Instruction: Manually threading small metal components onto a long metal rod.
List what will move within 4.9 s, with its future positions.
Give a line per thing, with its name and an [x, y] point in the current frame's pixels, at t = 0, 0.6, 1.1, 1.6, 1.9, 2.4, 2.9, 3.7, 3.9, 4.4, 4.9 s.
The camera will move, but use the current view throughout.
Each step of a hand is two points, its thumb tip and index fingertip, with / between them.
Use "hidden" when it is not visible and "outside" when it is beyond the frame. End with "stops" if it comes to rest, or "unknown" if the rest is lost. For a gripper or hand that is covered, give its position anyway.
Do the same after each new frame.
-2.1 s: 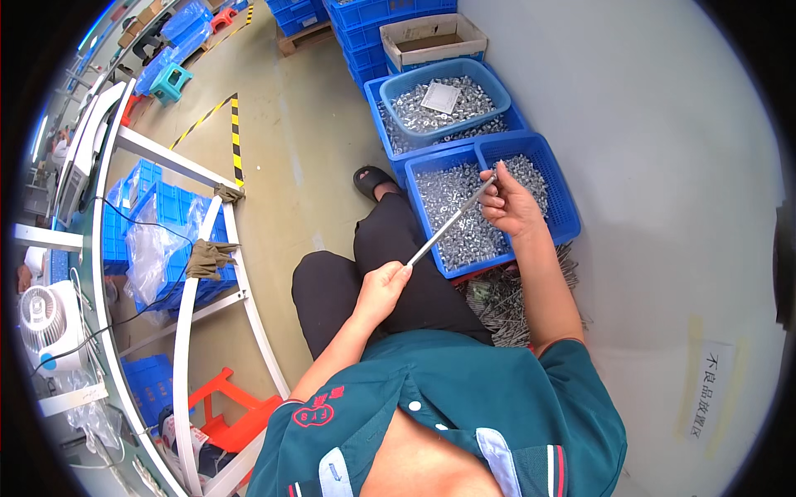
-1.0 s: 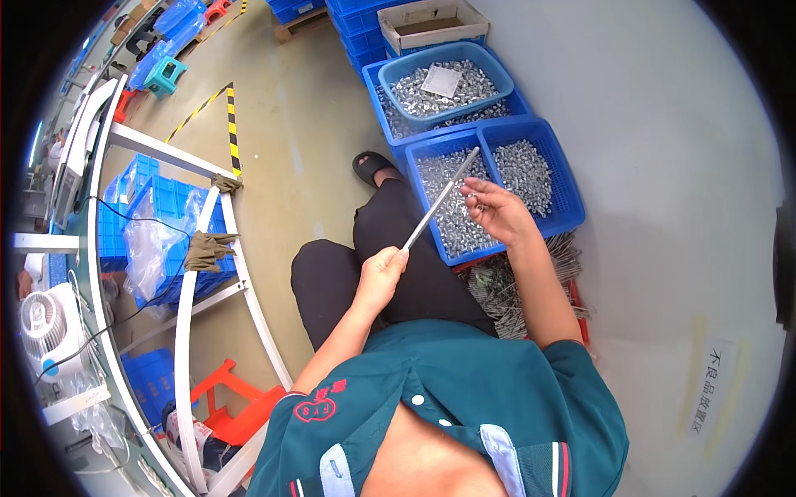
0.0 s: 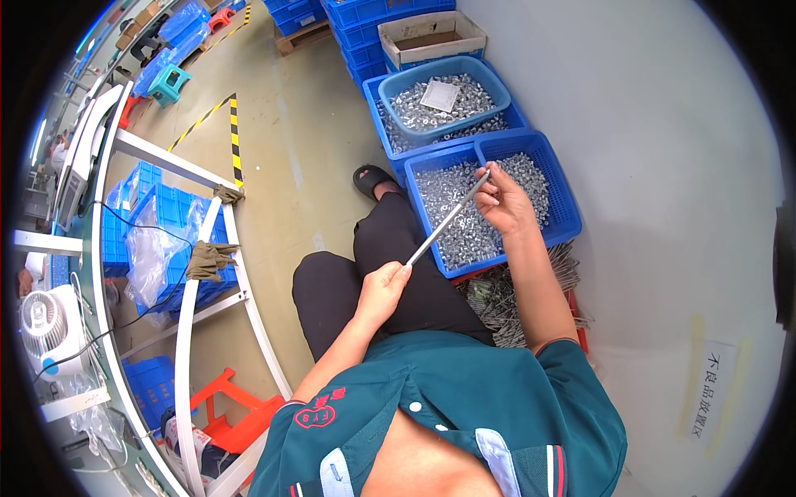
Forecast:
handful of small metal components: [489, 184] [485, 201] [481, 214] [495, 196] [491, 199] [495, 178] [491, 174] [493, 178] [492, 176] [489, 179] [487, 183]
right hand: [494, 166]/[491, 167] [472, 177]/[474, 182] [481, 203]/[472, 193] [504, 178]/[489, 188] [496, 182]/[481, 184] [501, 168]/[493, 163] [496, 170]/[486, 161] [495, 169]/[486, 174] [497, 167]/[487, 170] [463, 192]/[451, 191] [491, 187]/[487, 168]

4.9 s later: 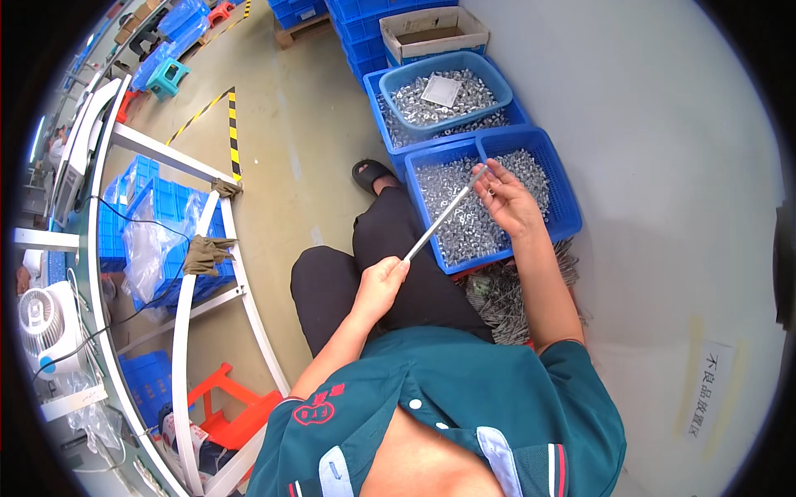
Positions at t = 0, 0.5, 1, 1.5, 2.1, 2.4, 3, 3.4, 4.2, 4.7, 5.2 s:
right hand: [492, 184]/[488, 164] [497, 169]/[491, 148] [499, 162]/[494, 146] [490, 160]/[476, 164] [517, 153]/[491, 145] [518, 150]/[485, 146] [500, 158]/[489, 146] [485, 164]/[478, 148] [487, 182]/[481, 174] [504, 174]/[493, 168] [500, 173]/[492, 172]

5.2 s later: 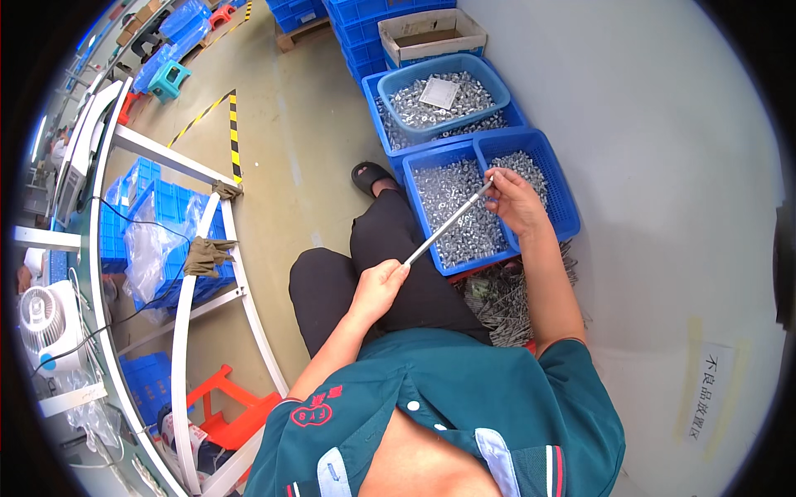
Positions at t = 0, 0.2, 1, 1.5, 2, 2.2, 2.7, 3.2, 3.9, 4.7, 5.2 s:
long metal rod: [446, 225] [444, 222] [432, 213] [434, 213] [434, 213] [429, 213] [425, 213] [415, 233] [433, 246] [428, 233] [431, 239]
handful of small metal components: hidden hidden hidden hidden [464, 208] [463, 206] [473, 200] [476, 208] stops
left hand: [406, 267]/[399, 282] [405, 267]/[399, 280] [398, 263]/[395, 284] [403, 263]/[399, 283] [399, 262]/[396, 282] [398, 261]/[394, 280] [394, 262]/[391, 283] [388, 282]/[386, 301] [402, 292]/[400, 310] [399, 280]/[398, 300] [401, 287]/[398, 305]
right hand: [497, 174]/[490, 173] [490, 172]/[483, 174] [456, 206]/[466, 194] [452, 210]/[460, 207] [467, 189]/[457, 194] [464, 188]/[457, 192] [471, 181]/[462, 178] [472, 192]/[467, 190] [480, 179]/[470, 180] [472, 183]/[463, 183] [473, 177]/[465, 183]

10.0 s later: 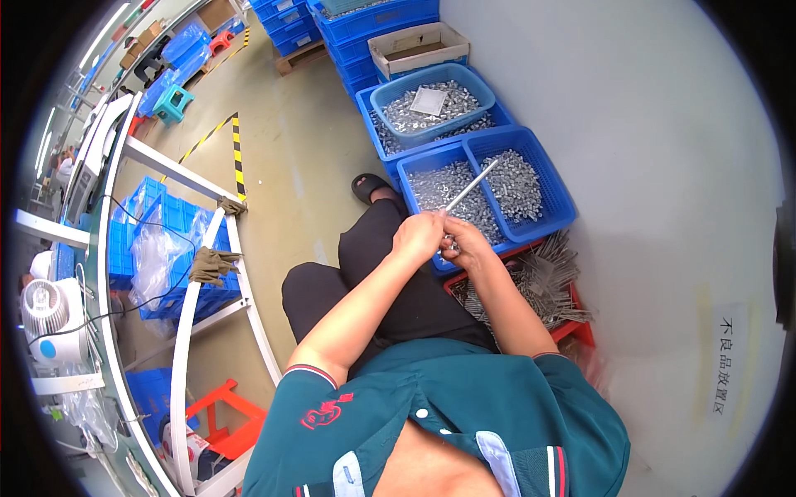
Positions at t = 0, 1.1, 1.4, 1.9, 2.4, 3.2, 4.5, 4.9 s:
long metal rod: [463, 194] [417, 226] [414, 232] [415, 232] [417, 235] [422, 228] [425, 221] [431, 216]
handful of small metal components: [451, 246] [470, 210] [465, 209] [466, 204] [464, 208] [462, 196] [461, 190] [463, 188]
left hand: [442, 211]/[437, 229] [391, 278]/[392, 293] [389, 283]/[390, 299] [390, 282]/[391, 296] [390, 284]/[392, 298] [393, 279]/[392, 293] [399, 271]/[400, 287] [406, 267]/[407, 285]
right hand: [440, 216]/[435, 221] [466, 191]/[458, 193] [464, 177]/[455, 191] [461, 183]/[451, 184] [455, 186]/[450, 188] [461, 168]/[450, 174] [461, 161]/[447, 165] [464, 157]/[452, 160]

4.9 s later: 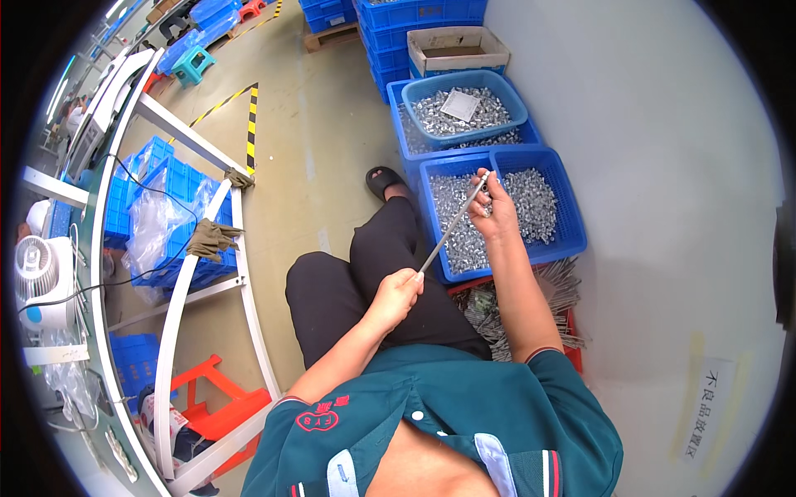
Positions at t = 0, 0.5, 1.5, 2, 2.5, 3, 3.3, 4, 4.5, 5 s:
long metal rod: [451, 227] [441, 209] [433, 238] [435, 235] [439, 232] [439, 227] [445, 215] [433, 228] [434, 241] [430, 242]
handful of small metal components: [486, 203] [472, 217] [486, 210] [484, 209] [489, 206] [483, 206] [478, 210] [483, 216] [487, 212] [492, 209]
left hand: [419, 275]/[417, 293] [412, 260]/[411, 278] [394, 288]/[392, 300] [396, 284]/[392, 298] [398, 280]/[393, 292] [404, 276]/[402, 292] [416, 265]/[414, 283] [398, 281]/[396, 298] [398, 289]/[395, 305] [384, 281]/[377, 295]
right hand: [493, 172]/[480, 172] [465, 193]/[455, 193] [485, 183]/[472, 180] [484, 181]/[474, 178] [484, 180]/[473, 182] [485, 173]/[473, 171] [475, 179]/[462, 176] [478, 188]/[470, 190] [488, 178]/[480, 180] [484, 184]/[478, 187]

